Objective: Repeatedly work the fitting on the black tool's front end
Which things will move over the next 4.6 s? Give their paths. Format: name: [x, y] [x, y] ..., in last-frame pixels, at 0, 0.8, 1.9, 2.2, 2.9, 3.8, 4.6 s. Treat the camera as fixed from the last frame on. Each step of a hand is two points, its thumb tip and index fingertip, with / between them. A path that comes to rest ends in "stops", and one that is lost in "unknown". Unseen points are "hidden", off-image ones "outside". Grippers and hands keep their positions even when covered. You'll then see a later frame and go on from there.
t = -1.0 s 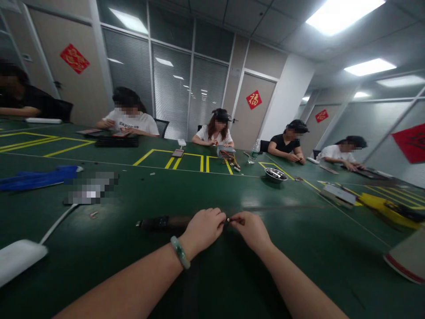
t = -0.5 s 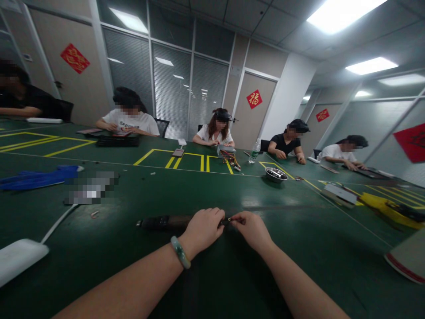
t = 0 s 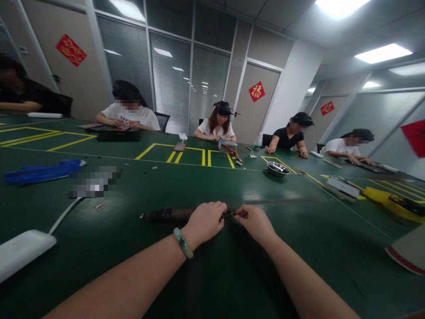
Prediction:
black corded electric screwdriver: [186, 215] [186, 216] [186, 216] [185, 216] [186, 216] [311, 213] [306, 211]
left hand: [224, 220]/[224, 215] [227, 218]/[229, 215] [226, 218]/[225, 217] [225, 217]/[225, 217] [227, 219]/[228, 213] [231, 227]/[230, 209] [225, 231]/[232, 211]
right hand: [237, 217]/[236, 216] [235, 218]/[234, 218] [233, 217]/[231, 216] [232, 215]/[229, 215] [232, 214]/[229, 215] [346, 241]/[343, 246] [192, 232]/[186, 223]

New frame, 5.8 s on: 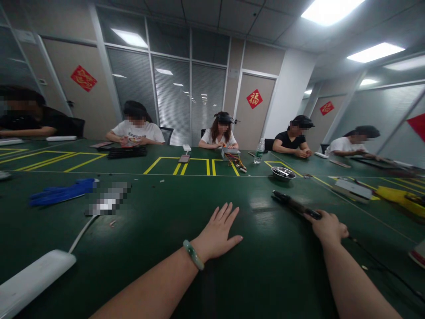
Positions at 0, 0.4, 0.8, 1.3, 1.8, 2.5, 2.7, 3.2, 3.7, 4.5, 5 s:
black corded electric screwdriver: [299, 206] [245, 209] [201, 224] [201, 224] [194, 228] stops
left hand: [242, 239]/[240, 209] [246, 228]/[247, 203] [244, 222]/[245, 200] [238, 232]/[242, 218] [230, 230]/[229, 223] [234, 226]/[233, 226] stops
right hand: [307, 212]/[315, 212] [251, 214]/[251, 205] [222, 225]/[218, 213] [263, 245]/[261, 236] [249, 222]/[247, 221] [243, 227]/[243, 227] [245, 226]/[243, 227] [245, 226]/[244, 226] [243, 227]/[242, 227] stops

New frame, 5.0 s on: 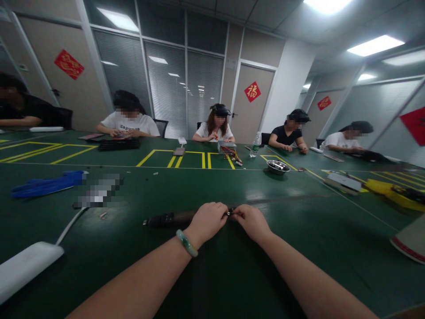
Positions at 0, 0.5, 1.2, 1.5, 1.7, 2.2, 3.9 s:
left hand: [227, 217]/[227, 215] [227, 216]/[227, 216] [227, 217]/[228, 216] [227, 216]/[228, 216] [228, 216]/[228, 215] [228, 216]/[228, 216] [233, 226]/[230, 208]

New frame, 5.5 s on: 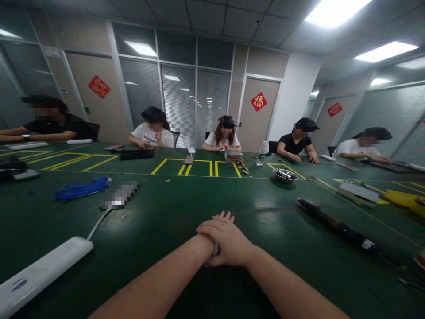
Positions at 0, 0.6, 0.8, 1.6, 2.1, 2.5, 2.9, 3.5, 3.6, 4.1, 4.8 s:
black corded electric screwdriver: [335, 226] [328, 220] [329, 221] [195, 218] [193, 221] [189, 225] [192, 225] [192, 224] stops
right hand: [205, 268]/[195, 233] [351, 227]/[365, 235] [351, 224]/[361, 234] unknown

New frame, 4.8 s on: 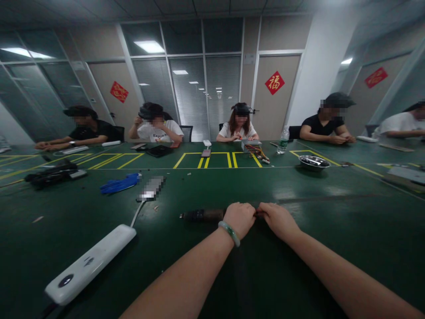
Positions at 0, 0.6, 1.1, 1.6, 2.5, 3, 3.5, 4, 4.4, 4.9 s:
black corded electric screwdriver: [218, 214] [291, 206] [356, 217] [356, 217] [349, 209] [294, 199] [236, 211] [242, 211] [233, 212] [234, 215]
left hand: [257, 218]/[255, 215] [260, 220]/[263, 205] unknown
right hand: [265, 213]/[261, 216] [327, 212]/[325, 215] unknown

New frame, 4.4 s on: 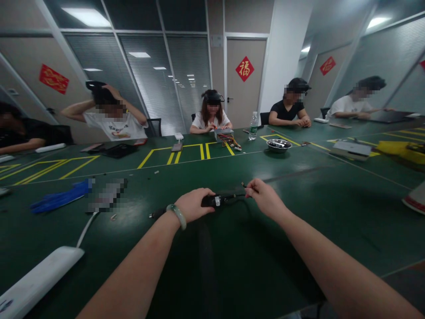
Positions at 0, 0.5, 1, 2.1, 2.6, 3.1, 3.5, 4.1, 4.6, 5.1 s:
black corded electric screwdriver: [189, 206] [191, 210] [188, 209] [187, 209] [251, 201] [312, 193] [312, 193] [312, 193] [312, 193] [308, 188]
left hand: [215, 210]/[216, 197] [228, 204]/[228, 201] [228, 203]/[228, 201] [229, 205]/[233, 196] [229, 209]/[230, 195] [233, 215]/[229, 195] [225, 204]/[230, 199] [228, 205]/[230, 190] [233, 216]/[233, 198] [234, 216]/[232, 196]
right hand: [247, 190]/[247, 192] [238, 202]/[238, 201] [236, 203]/[234, 203] [236, 194]/[234, 196] unknown

